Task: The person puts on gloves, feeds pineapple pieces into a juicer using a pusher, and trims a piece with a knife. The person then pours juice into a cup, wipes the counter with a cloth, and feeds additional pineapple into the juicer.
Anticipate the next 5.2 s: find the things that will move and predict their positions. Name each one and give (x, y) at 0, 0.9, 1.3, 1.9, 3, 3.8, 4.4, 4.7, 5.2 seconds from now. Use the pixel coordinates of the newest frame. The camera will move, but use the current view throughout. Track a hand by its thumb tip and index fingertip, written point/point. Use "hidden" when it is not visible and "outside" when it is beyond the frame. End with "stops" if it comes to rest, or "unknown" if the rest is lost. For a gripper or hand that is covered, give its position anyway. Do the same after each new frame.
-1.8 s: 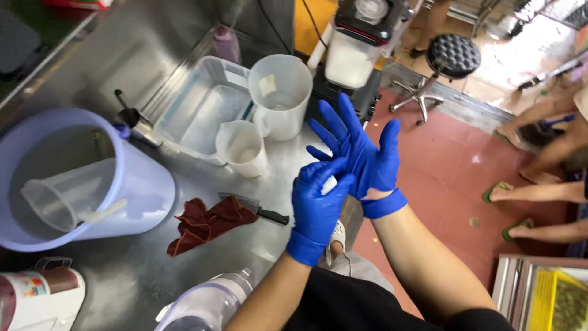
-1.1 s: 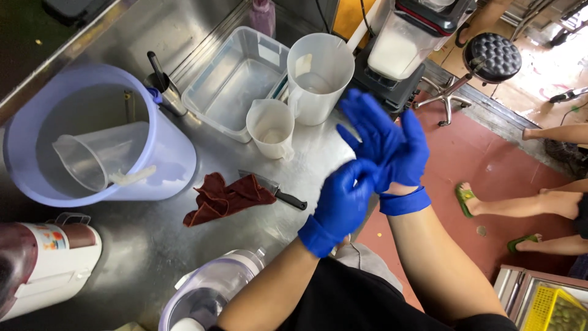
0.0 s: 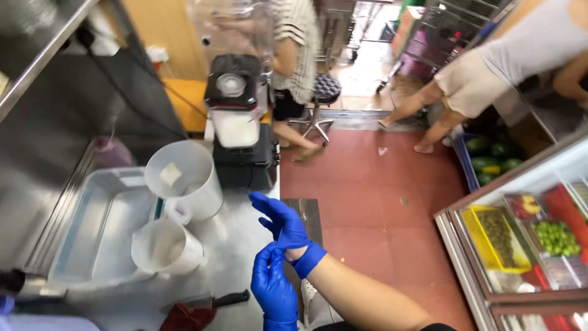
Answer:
left hand: (276, 250)/(277, 243) (288, 250)/(283, 234) (281, 247)/(268, 238) outside outside outside outside outside outside
right hand: (270, 211)/(258, 190) (275, 229)/(273, 202) (245, 221)/(226, 232) (235, 329)/outside outside outside outside outside outside

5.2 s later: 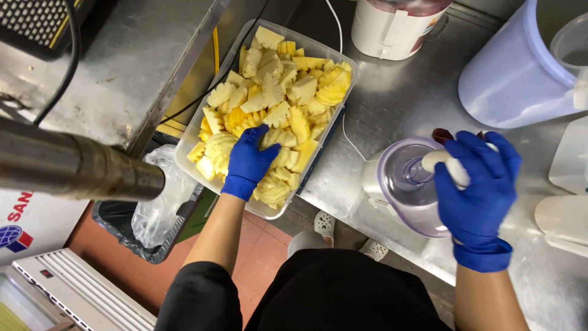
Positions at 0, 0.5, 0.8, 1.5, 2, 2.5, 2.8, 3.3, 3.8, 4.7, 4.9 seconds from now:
white cylindrical juicer pusher: (447, 165) (489, 184) (515, 192) (470, 169) (453, 176) (480, 175) (498, 175) (449, 188) (433, 180) (464, 182) (520, 197)
pale ridged pineapple piece: (276, 139) (291, 132) (459, 162) (467, 183) hidden hidden hidden hidden hidden hidden hidden
notched pineapple slice: hidden hidden hidden hidden (334, 68) (390, 127) (435, 154) hidden hidden hidden hidden
thick yellow pineapple chunk: hidden hidden hidden hidden hidden hidden hidden hidden (322, 88) (372, 124) (439, 152)
left hand: (278, 148)/(265, 128) (288, 147)/(284, 124) (431, 165)/(458, 156) (339, 113)/(348, 93) (330, 73)/(336, 57) (386, 126)/(388, 116) (432, 159)/(435, 147) (348, 159)/(362, 149) (315, 128)/(322, 130) (380, 118)/(387, 94) (457, 156)/(463, 126)
right hand: (438, 167)/(446, 148) (505, 191)/(536, 171) (542, 206)/(586, 185) (481, 169)/(493, 147) (454, 181)/(458, 162) (433, 180)/(433, 163) (510, 190)/(536, 163) (448, 192)/(450, 175) (430, 186)/(432, 171) (468, 188)/(477, 167) (540, 206)/(571, 184)

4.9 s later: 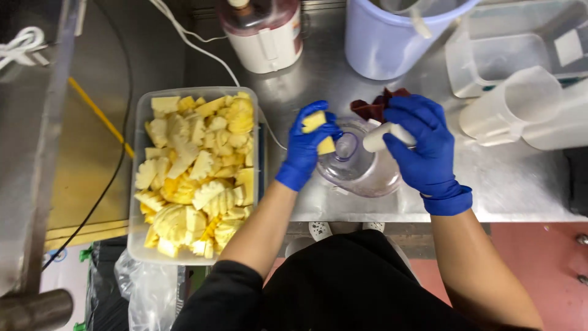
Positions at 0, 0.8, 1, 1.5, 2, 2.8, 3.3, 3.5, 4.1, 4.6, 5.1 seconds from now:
white cylindrical juicer pusher: (388, 137) (415, 142) (383, 139) (327, 160) (327, 163) (337, 158) (343, 155) (346, 153) (346, 156) (327, 164) (329, 162)
left hand: (331, 129)/(324, 105) (365, 149)/(367, 137) (352, 150)/(353, 131) (224, 169)/(208, 159) (203, 160)/(186, 151) (294, 154)/(295, 147) (295, 153)/(294, 146) (303, 145)/(301, 138) (237, 145)/(222, 132) (211, 142)/(183, 123) (165, 143)/(160, 146)
right hand: (386, 139)/(387, 114) (414, 144)/(421, 118) (386, 140)/(387, 115) (323, 161)/(315, 152) (322, 164)/(317, 154) (330, 159)/(326, 147) (333, 161)/(329, 147) (337, 158)/(331, 142) (343, 156)/(335, 140) (321, 165)/(315, 155) (324, 167)/(319, 153)

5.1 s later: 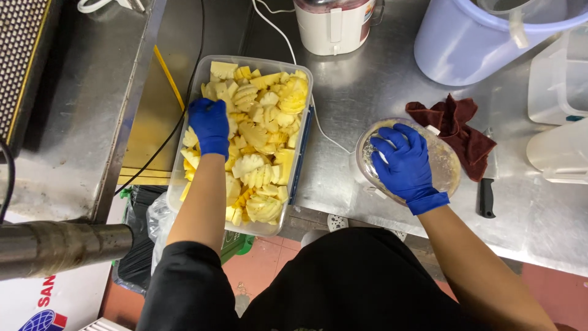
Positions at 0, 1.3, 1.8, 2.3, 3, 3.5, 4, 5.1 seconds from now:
white cylindrical juicer pusher: (382, 156) hidden (472, 145) (386, 167) (429, 144) (429, 154) (377, 160) (406, 156)
long yellow pineapple slice: hidden hidden hidden hidden (349, 134) (394, 157) hidden hidden
left hand: (220, 103)/(215, 105) (343, 126)/(346, 124) (414, 155)/(420, 137) (272, 151)/(264, 130) (343, 140)/(347, 117) (391, 179)/(395, 141) (254, 189)/(257, 167) (256, 187)/(256, 149)
right hand: (375, 160)/(373, 144) (386, 162)/(383, 145) (472, 148)/(482, 118) (379, 168)/(373, 153) (433, 152)/(435, 128) (434, 154)/(437, 134) (372, 162)/(362, 141) (377, 162)/(371, 145)

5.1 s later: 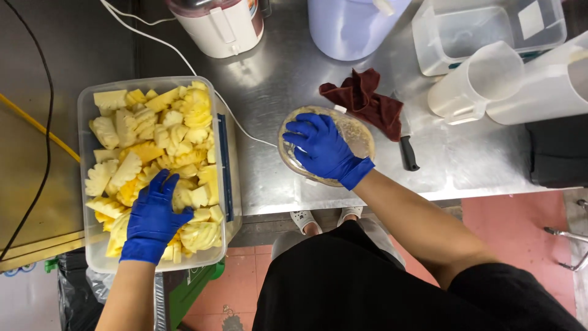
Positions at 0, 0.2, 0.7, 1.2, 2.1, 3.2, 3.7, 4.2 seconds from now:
white cylindrical juicer pusher: (314, 139) (318, 137) (366, 133) (385, 142) (369, 129) hidden hidden (350, 116)
notched pineapple slice: hidden hidden hidden hidden hidden hidden (227, 154) (300, 148)
left hand: (191, 213)/(177, 175) (199, 200)/(183, 170) (206, 202)/(200, 166) (181, 183)/(152, 170) (333, 140)/(331, 128) (210, 206)/(201, 189) (218, 150)/(206, 140) (310, 143)/(302, 132)
right hand: (296, 150)/(285, 137) (312, 140)/(301, 122) (377, 127)/(377, 106) (401, 132)/(405, 112) (384, 118)/(383, 97) (316, 163)/(299, 152) (306, 154)/(293, 136) (347, 119)/(345, 91)

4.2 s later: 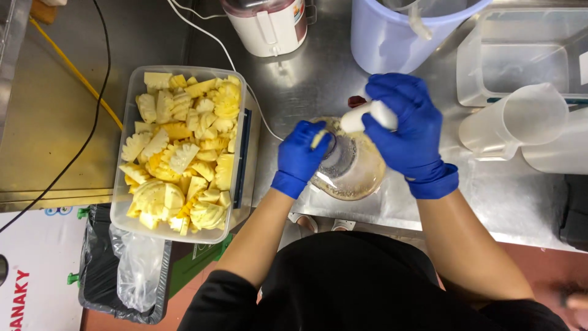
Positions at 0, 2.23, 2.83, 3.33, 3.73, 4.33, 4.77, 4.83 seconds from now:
white cylindrical juicer pusher: (367, 117) (364, 181) (409, 188) (384, 154) (332, 150) (321, 154) stops
right hand: (365, 119)/(368, 90) (364, 175)/(381, 157) (428, 191)/(448, 173) (397, 155)/(415, 130) (327, 152)/(324, 130) (314, 153)/(312, 136) stops

